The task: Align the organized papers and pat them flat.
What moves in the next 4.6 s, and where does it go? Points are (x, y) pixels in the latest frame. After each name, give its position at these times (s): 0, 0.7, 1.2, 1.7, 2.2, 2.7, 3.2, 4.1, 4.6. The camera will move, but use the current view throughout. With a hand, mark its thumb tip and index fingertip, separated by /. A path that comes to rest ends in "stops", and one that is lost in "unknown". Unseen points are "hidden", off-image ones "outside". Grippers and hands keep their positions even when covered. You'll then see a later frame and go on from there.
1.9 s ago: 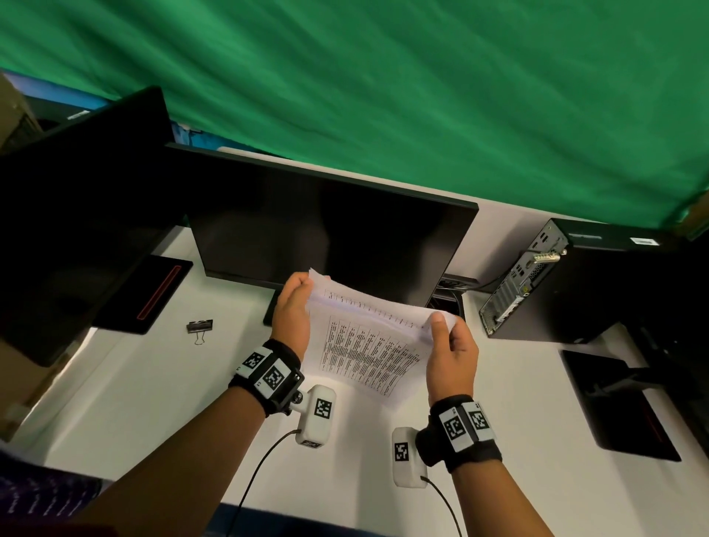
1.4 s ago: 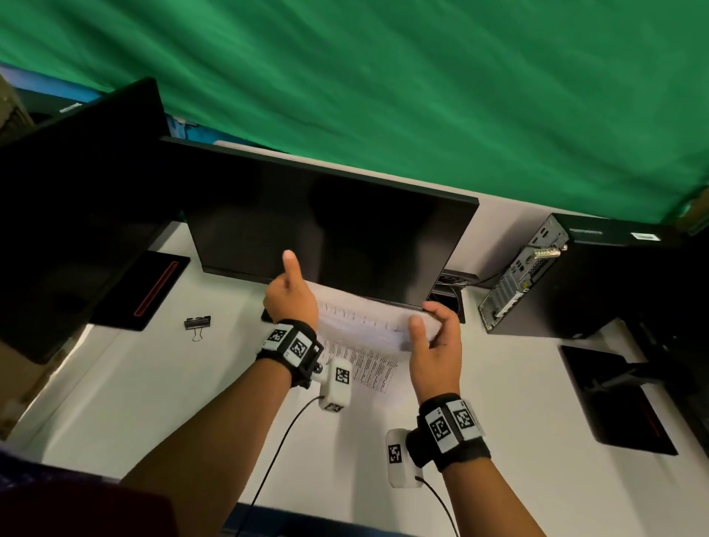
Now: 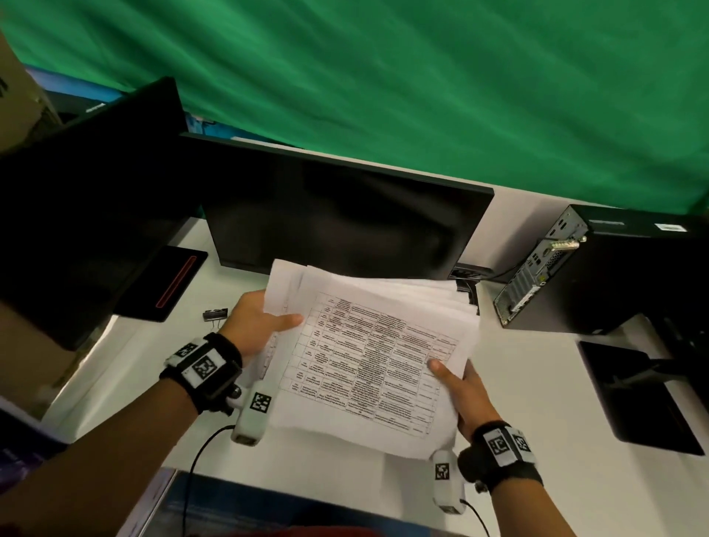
stack of printed papers: (369, 362) (363, 366) (367, 359) (368, 361) (369, 357) (367, 356) (368, 355) (365, 348) (372, 325)
left hand: (299, 316)/(302, 301) (291, 371)/(300, 343) (317, 347)/(311, 324) (312, 307)/(315, 309) (313, 305)/(319, 303) (317, 308)/(314, 298) (304, 303)/(317, 301) (306, 320)/(293, 293) (339, 276)/(336, 252)
right hand: (426, 364)/(444, 349) (431, 389)/(429, 368) (418, 370)/(433, 352) (442, 339)/(440, 340) (439, 339)/(441, 333) (431, 335)/(438, 334) (445, 339)/(436, 340) (425, 351)/(429, 338) (432, 287)/(473, 254)

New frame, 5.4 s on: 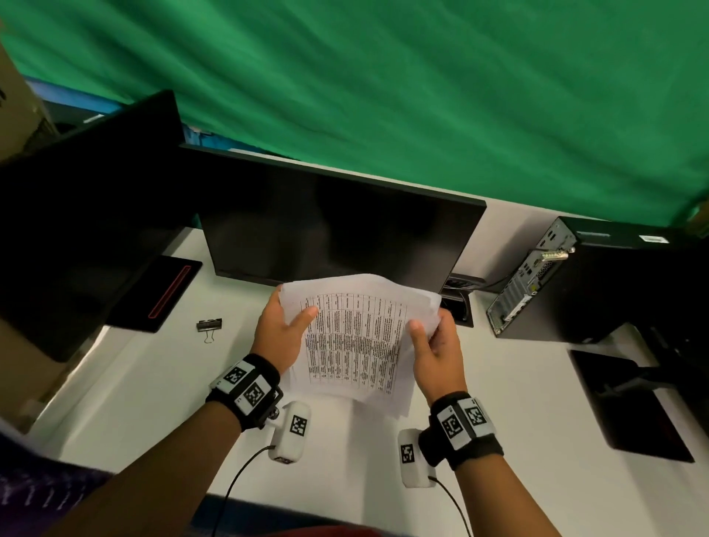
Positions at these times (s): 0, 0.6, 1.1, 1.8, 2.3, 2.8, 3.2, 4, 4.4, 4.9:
stack of printed papers: (357, 344) (370, 345) (369, 355) (366, 348) (365, 348) (363, 346) (362, 354) (352, 373) stops
left hand: (313, 309)/(302, 291) (337, 315)/(328, 299) (325, 288)/(331, 292) (326, 313)/(327, 302) (327, 319)/(327, 305) (338, 322)/(340, 303) (286, 313)/(289, 302) (298, 340)/(289, 335) (291, 320)/(292, 330) (292, 323)/(298, 325)
right hand: (412, 324)/(416, 314) (412, 338)/(427, 324) (439, 319)/(424, 322) (412, 347)/(432, 317) (409, 344)/(423, 328) (390, 313)/(391, 312) (428, 344)/(424, 330) (400, 385)/(408, 370) (425, 355)/(415, 363) (424, 353)/(416, 357)

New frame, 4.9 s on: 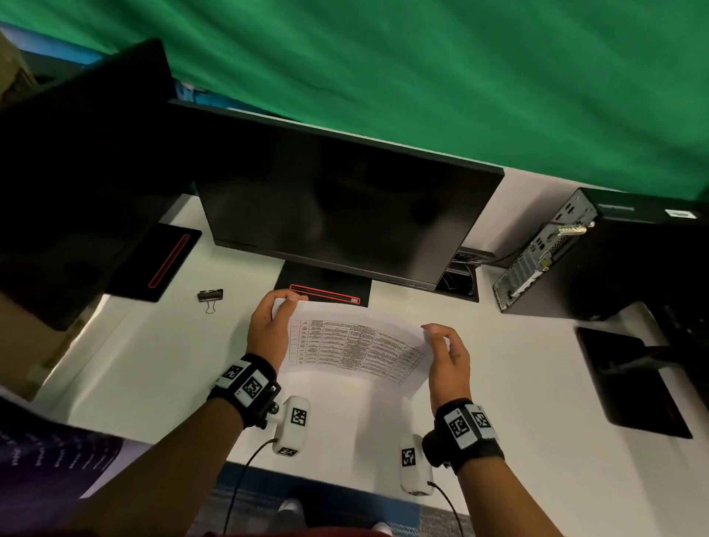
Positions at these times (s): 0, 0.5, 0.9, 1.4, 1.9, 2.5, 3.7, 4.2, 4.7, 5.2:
stack of printed papers: (357, 343) (359, 345) (357, 337) (358, 333) (356, 332) (357, 340) (375, 344) (353, 345) (369, 302) (366, 329)
left hand: (293, 296)/(300, 298) (291, 297)/(297, 297) (291, 290)/(295, 291) (290, 289)/(300, 290) (292, 289)/(298, 295) (285, 305)/(298, 305) (300, 324)/(300, 309) (311, 319)/(312, 302) (323, 268)/(317, 251) (321, 277)/(318, 278)
right hand: (429, 328)/(420, 333) (426, 330)/(420, 337) (417, 321)/(426, 314) (416, 332)/(425, 321) (424, 305)/(417, 314) (428, 321)/(423, 327) (298, 335)/(310, 285) (350, 318)/(348, 310) (413, 297)/(417, 279) (421, 302)/(425, 299)

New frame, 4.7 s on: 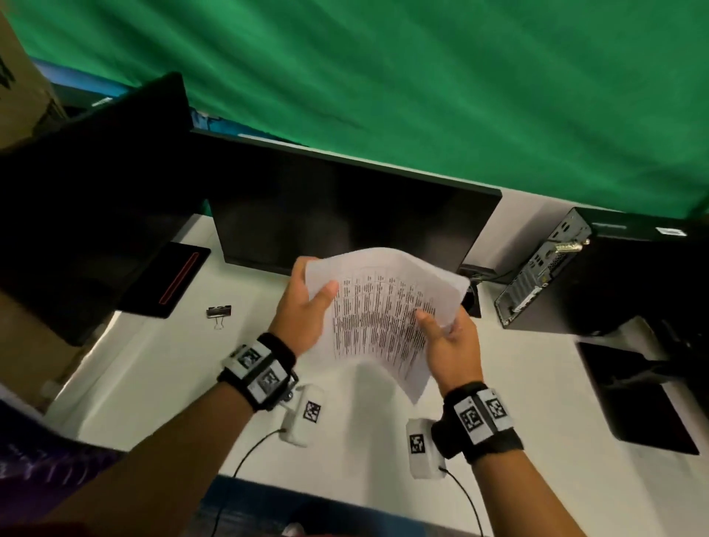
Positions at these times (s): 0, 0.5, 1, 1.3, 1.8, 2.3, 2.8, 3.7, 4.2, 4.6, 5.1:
stack of printed papers: (377, 317) (374, 343) (372, 339) (372, 339) (373, 337) (369, 341) (361, 337) (370, 336) (360, 337) (361, 347) (362, 347)
left hand: (333, 284)/(328, 268) (330, 293)/(328, 294) (329, 281)/(335, 284) (330, 283)/(341, 287) (331, 304)/(329, 291) (328, 318)/(326, 301) (331, 316)/(331, 297) (299, 342)/(297, 327) (305, 321)/(293, 301) (308, 334)/(299, 322) (302, 298)/(308, 304)
right hand: (419, 312)/(422, 295) (427, 316)/(430, 314) (436, 310)/(424, 315) (437, 308)/(425, 309) (420, 324)/(430, 319) (403, 323)/(438, 279) (349, 321)/(367, 266) (414, 297)/(411, 295) (416, 350)/(417, 334) (407, 363)/(413, 346) (436, 335)/(426, 337)

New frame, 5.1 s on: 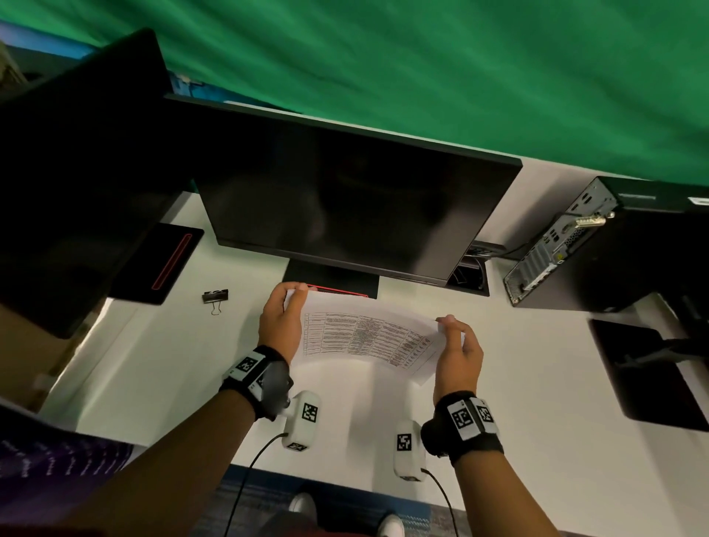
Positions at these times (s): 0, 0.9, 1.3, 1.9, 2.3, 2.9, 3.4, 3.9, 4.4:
stack of printed papers: (367, 334) (368, 337) (364, 333) (376, 318) (367, 328) (370, 339) (370, 342) (368, 344) (371, 338)
left hand: (300, 284)/(307, 289) (298, 319)/(307, 303) (315, 307)/(297, 269) (323, 267)/(325, 238) (325, 309)/(321, 286) (327, 295)/(317, 286) (314, 279)/(325, 290) (314, 323)/(313, 296) (317, 315)/(322, 294)
right hand: (446, 320)/(435, 323) (436, 362)/(444, 331) (432, 323)/(438, 309) (436, 290)/(461, 257) (404, 326)/(414, 310) (428, 319)/(425, 315) (444, 311)/(424, 331) (422, 347)/(437, 322) (426, 333)/(433, 325)

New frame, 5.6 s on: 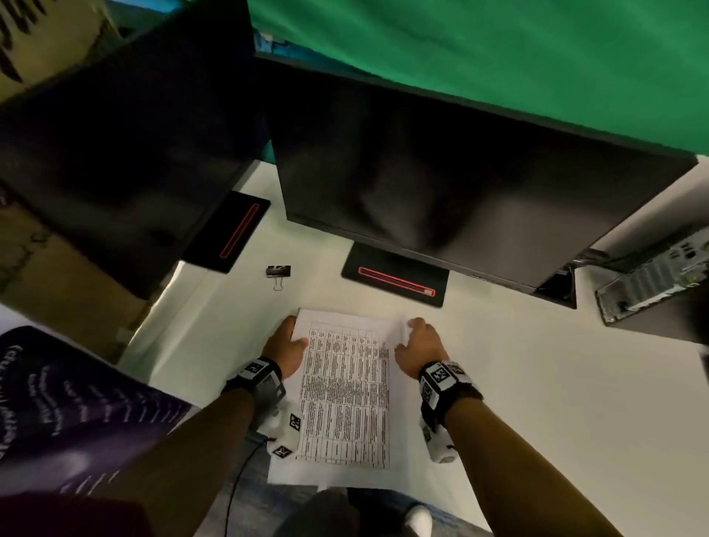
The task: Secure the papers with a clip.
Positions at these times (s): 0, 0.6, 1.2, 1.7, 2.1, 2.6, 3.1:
stack of printed papers: (343, 396) (330, 395) (333, 392) (334, 395) (332, 395) (327, 393) (334, 385)
black binder clip: (278, 273) (269, 270) (325, 285) (303, 307) (293, 311) (293, 312) (314, 302)
left hand: (306, 338)/(307, 321) (283, 345)/(284, 330) (287, 345)/(290, 318) (285, 345)/(286, 320) (286, 344)/(286, 319) (283, 344)/(280, 325) (293, 329)/(291, 306)
right hand: (401, 346)/(409, 328) (298, 298)/(270, 282) (323, 288)/(326, 265) (313, 315)/(306, 298) (303, 318)/(298, 303) (290, 311)/(288, 289) (309, 338)/(317, 310)

